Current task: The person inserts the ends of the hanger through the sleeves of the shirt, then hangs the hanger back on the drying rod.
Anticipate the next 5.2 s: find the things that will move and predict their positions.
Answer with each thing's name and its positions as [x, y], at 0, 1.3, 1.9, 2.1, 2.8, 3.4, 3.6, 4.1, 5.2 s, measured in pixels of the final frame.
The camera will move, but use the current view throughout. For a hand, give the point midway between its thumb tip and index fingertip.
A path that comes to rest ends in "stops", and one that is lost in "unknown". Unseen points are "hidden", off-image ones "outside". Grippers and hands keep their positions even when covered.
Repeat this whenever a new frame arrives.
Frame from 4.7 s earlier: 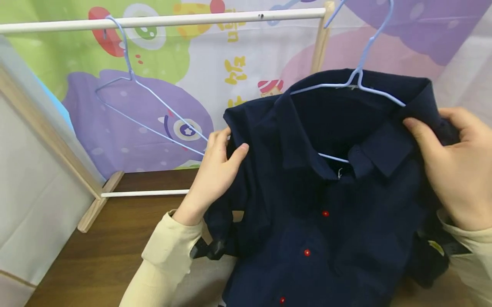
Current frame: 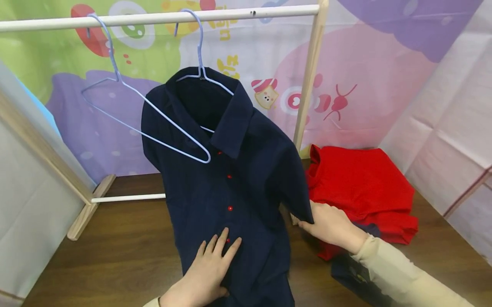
red shirt with black buttons: [360, 192] [360, 192] [360, 192] [360, 192] [362, 194] [359, 193] [358, 191] [358, 197] [345, 231]

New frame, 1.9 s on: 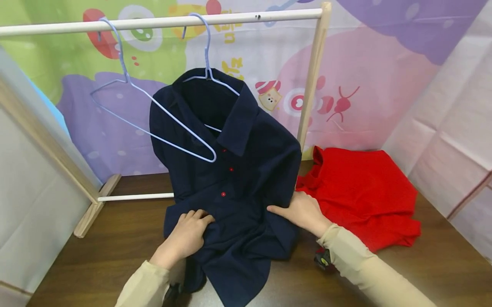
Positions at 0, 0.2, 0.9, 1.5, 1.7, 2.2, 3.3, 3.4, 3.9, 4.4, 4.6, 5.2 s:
red shirt with black buttons: [361, 194] [361, 194] [364, 195] [362, 194] [360, 191] [361, 198] [347, 231] [345, 234] [333, 241] [311, 250] [298, 253] [285, 260]
left hand: [207, 222] [213, 224] [279, 248] [285, 263] [278, 254] [263, 235] [298, 230] [298, 231] [292, 229] [271, 230] [261, 237] [227, 229]
right hand: [272, 201] [280, 204] [314, 200] [322, 199] [329, 197] [335, 199] [304, 238] [301, 242] [295, 244] [284, 244] [291, 222] [302, 215]

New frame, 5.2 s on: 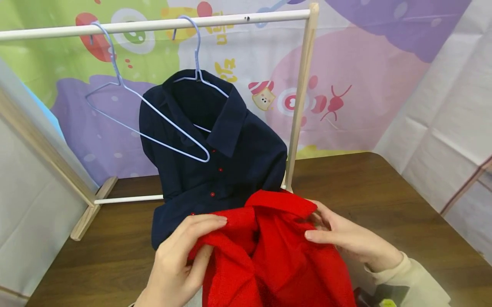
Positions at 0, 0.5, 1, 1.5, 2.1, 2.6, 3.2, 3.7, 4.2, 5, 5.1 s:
red shirt with black buttons: [273, 256] [267, 256] [277, 256] [290, 252] [282, 254] [281, 266] [280, 269] [271, 244] [258, 236] [255, 251] [254, 252]
left hand: [217, 227] [196, 221] [182, 213] [200, 219] [200, 216] [249, 209] [252, 215] [196, 206] [151, 199] [200, 221] [202, 226]
right hand: [295, 213] [300, 209] [338, 202] [370, 196] [370, 195] unknown

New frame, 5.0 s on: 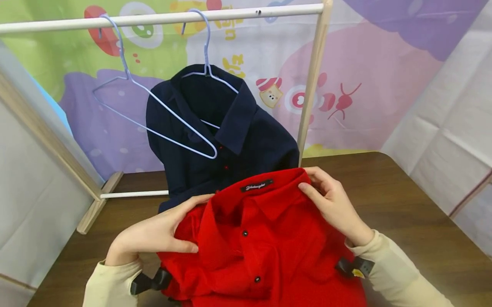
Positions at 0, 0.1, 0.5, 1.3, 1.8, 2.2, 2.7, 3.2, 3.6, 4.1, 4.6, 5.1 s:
red shirt with black buttons: [261, 249] [261, 251] [260, 248] [259, 243] [257, 246] [256, 249] [257, 252] [255, 253] [254, 253] [248, 252] stops
left hand: [206, 218] [208, 223] [218, 211] [222, 192] [219, 189] [220, 182] [216, 184] [216, 185] [209, 182] [145, 114] [131, 73] [136, 71]
right hand: [293, 179] [292, 180] [291, 176] [289, 168] [278, 174] [278, 178] [280, 183] [279, 184] [278, 185] [276, 188] stops

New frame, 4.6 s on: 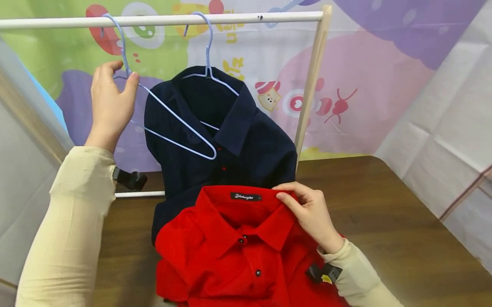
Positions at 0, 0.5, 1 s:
light blue wire hanger: [141, 105] [144, 104] [137, 89]
left hand: [132, 73] [137, 71] [133, 53]

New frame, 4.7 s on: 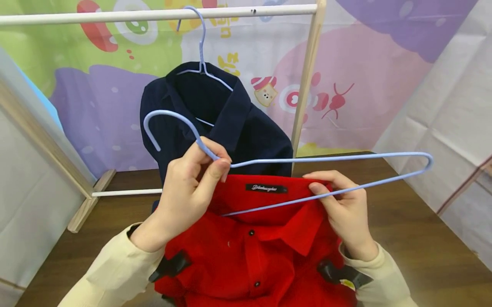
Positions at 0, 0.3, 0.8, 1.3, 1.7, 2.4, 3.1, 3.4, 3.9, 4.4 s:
red shirt with black buttons: [254, 252] [255, 246] [253, 240] [249, 238] [246, 239] [256, 239] [254, 238] [255, 242] [249, 245] [251, 245]
light blue wire hanger: [250, 179] [242, 178] [229, 185] [219, 177] [215, 172] [228, 186] [233, 195] [236, 196] [227, 193] [230, 195]
left hand: [226, 161] [216, 158] [208, 164] [201, 157] [197, 155] [210, 173] [220, 183] [228, 186] [219, 182] [221, 185]
right hand: [302, 179] [309, 171] [328, 162] [310, 163] [295, 181] [326, 162] [324, 163] [311, 171] [294, 187] [289, 189]

